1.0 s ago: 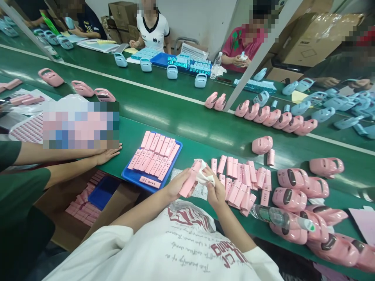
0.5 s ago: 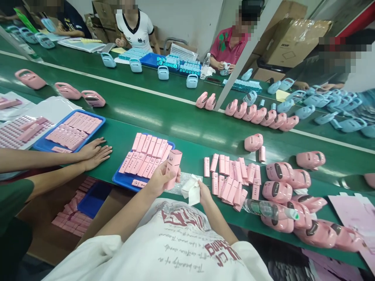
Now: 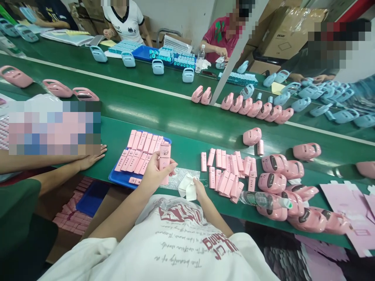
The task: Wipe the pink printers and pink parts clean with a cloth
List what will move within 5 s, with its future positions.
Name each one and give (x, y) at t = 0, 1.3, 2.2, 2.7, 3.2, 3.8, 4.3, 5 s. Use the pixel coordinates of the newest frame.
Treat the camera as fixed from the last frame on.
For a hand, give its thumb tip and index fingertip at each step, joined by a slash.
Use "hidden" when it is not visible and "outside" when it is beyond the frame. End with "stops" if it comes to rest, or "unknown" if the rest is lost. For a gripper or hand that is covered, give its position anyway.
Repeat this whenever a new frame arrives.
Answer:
white cloth: (187, 187) (177, 174) (193, 178) (189, 172) (186, 174) (187, 177) stops
pink rectangular part: (165, 162) (176, 162) (156, 161) (163, 162) (162, 163) (159, 161) (157, 161) (156, 162)
left hand: (177, 163)/(167, 157) (169, 158)/(182, 168) (157, 150)/(162, 153) (161, 150)/(167, 156) (159, 148)/(167, 157) (155, 147)/(165, 151) (161, 140)/(161, 134) (155, 154)/(161, 154)
right hand: (191, 177)/(191, 179) (177, 183)/(169, 176) (202, 166)/(198, 167) (199, 163)/(193, 164) (196, 165)/(190, 168) (195, 167)/(190, 168) stops

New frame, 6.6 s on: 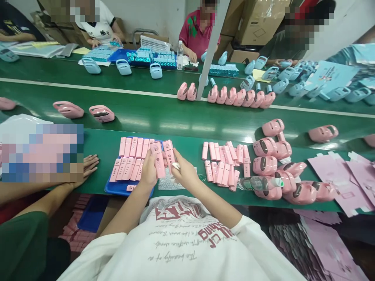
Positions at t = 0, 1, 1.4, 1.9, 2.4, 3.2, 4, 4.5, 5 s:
white cloth: (176, 166) (175, 169) (174, 170) (174, 171) (177, 167) (167, 167) (194, 153) (193, 152) (183, 159)
pink rectangular part: (158, 160) (157, 161) (157, 161) (157, 160) (158, 160) (166, 154) (168, 165) (168, 167) (178, 172)
pink rectangular part: (170, 155) (166, 157) (166, 158) (166, 158) (169, 157) (199, 154) stops
left hand: (158, 149)/(161, 152) (156, 150)/(160, 145) (155, 151)/(160, 143) (153, 151)/(159, 142) (154, 149)/(161, 151) (152, 149)/(171, 155) (166, 152)/(174, 154) (166, 151)/(175, 162) (177, 161)/(185, 174)
right hand: (170, 166)/(171, 149) (167, 168)/(168, 150) (167, 169)/(169, 150) (166, 170)/(170, 151) (171, 165)/(172, 151) (166, 179)/(157, 174) (203, 144)/(195, 142) (196, 152)/(189, 149) (177, 164)/(178, 154)

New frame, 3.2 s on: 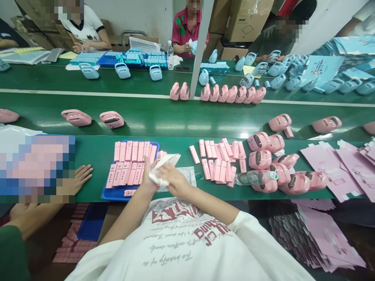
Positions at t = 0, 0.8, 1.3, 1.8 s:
white cloth: (163, 169) (189, 153) (187, 152) (179, 160)
pink rectangular part: (161, 156) (163, 167) (163, 169) (174, 173)
left hand: (146, 152)/(166, 157) (160, 154)/(169, 155) (160, 153)/(170, 163) (173, 162)/(182, 174)
right hand: (163, 181)/(153, 176) (197, 143)/(190, 142) (191, 152)/(184, 150) (173, 165)/(174, 155)

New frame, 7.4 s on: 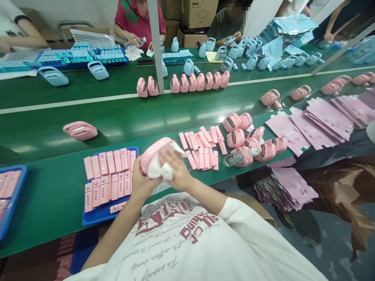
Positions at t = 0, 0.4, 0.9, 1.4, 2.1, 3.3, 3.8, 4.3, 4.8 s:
white cloth: (161, 165) (187, 141) (157, 165) (167, 141) (167, 155) (169, 151) (179, 156) (177, 155) (167, 147)
pink rectangular part: hidden hidden hidden hidden hidden (175, 147) (175, 147) (174, 147) (160, 122)
pink printer with handle: (156, 155) (162, 162) (165, 180) (157, 170) (146, 160) (161, 162) (161, 148) (130, 110) (138, 115)
pink printer with handle: (80, 131) (80, 131) (80, 131) (80, 131) (80, 131) (80, 131) (80, 131) (80, 131) (100, 89)
left hand: (164, 172)/(149, 155) (166, 175)/(151, 153) (172, 180)/(165, 166) (163, 170)/(156, 154) (143, 153)/(159, 151) (157, 164)/(155, 163) (158, 154)/(155, 154) (135, 121)/(132, 121) (109, 130)/(109, 123)
right hand: (161, 178)/(154, 160) (188, 151)/(172, 142) (157, 185)/(154, 170) (166, 161)/(154, 148) (163, 168)/(158, 153) (165, 155)/(164, 156) (171, 156)/(172, 155) (178, 157)/(179, 152) (166, 142)/(165, 144)

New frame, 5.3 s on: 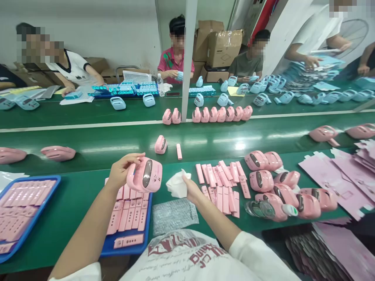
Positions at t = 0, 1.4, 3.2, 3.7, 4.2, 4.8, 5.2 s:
white cloth: (178, 184) (202, 197) (168, 214) (171, 203) (196, 194) (190, 188) (169, 200)
pink printer with handle: (145, 175) (177, 225) hidden (166, 221) (177, 218) (182, 220) (189, 204)
left hand: (139, 163)/(139, 164) (182, 235)/(168, 209) unknown
right hand: (181, 171)/(175, 178) (199, 211)/(188, 194) (172, 232)/(162, 214) (174, 215)/(167, 206) (202, 198)/(192, 179) (200, 188)/(186, 178) (161, 233)/(154, 224)

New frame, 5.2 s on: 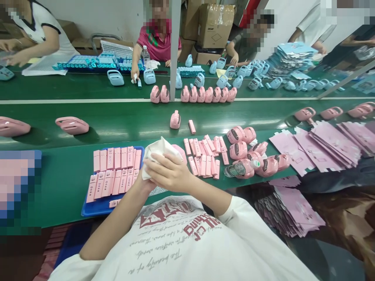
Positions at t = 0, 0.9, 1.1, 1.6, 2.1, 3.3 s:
white cloth: (157, 155) (175, 176) (187, 159) (184, 154) (179, 149) (177, 155)
pink rectangular part: (187, 147) (187, 147) (187, 147) (186, 141) (180, 137) (160, 125)
pink printer with handle: (175, 157) (159, 163) (159, 163) (154, 149) hidden (139, 122)
left hand: (152, 160)/(156, 154) (154, 155)/(157, 156) (162, 165)/(160, 164) (152, 155)/(148, 154) unknown
right hand: (151, 178)/(144, 173) (171, 167)/(172, 168) (186, 163)/(185, 160) (186, 153)/(188, 147) (179, 151)/(181, 141) (176, 151)/(175, 152)

